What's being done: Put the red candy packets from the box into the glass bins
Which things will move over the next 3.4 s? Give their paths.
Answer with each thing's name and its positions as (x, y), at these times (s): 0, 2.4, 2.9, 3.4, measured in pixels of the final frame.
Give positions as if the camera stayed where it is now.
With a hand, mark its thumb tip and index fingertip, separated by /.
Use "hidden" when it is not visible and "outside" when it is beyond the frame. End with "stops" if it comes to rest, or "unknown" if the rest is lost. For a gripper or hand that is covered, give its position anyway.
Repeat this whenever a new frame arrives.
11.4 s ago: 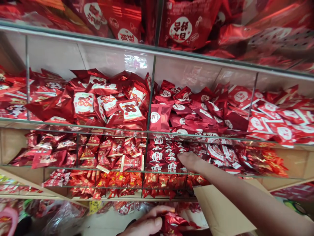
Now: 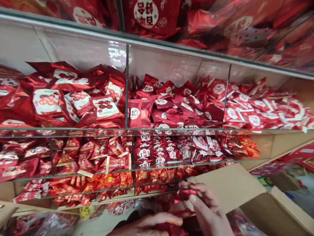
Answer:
right hand: (191, 198)/(190, 191) (171, 221)/(166, 225) (173, 201)/(170, 210) (172, 210)/(167, 210)

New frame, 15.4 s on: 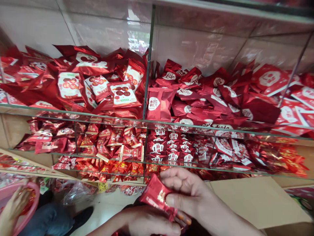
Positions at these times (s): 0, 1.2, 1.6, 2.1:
small red candy packet: (159, 196) (184, 148) hidden hidden
right hand: (166, 203)/(160, 179) (181, 153)/(181, 146) (176, 137)/(174, 136) (174, 142)/(170, 139)

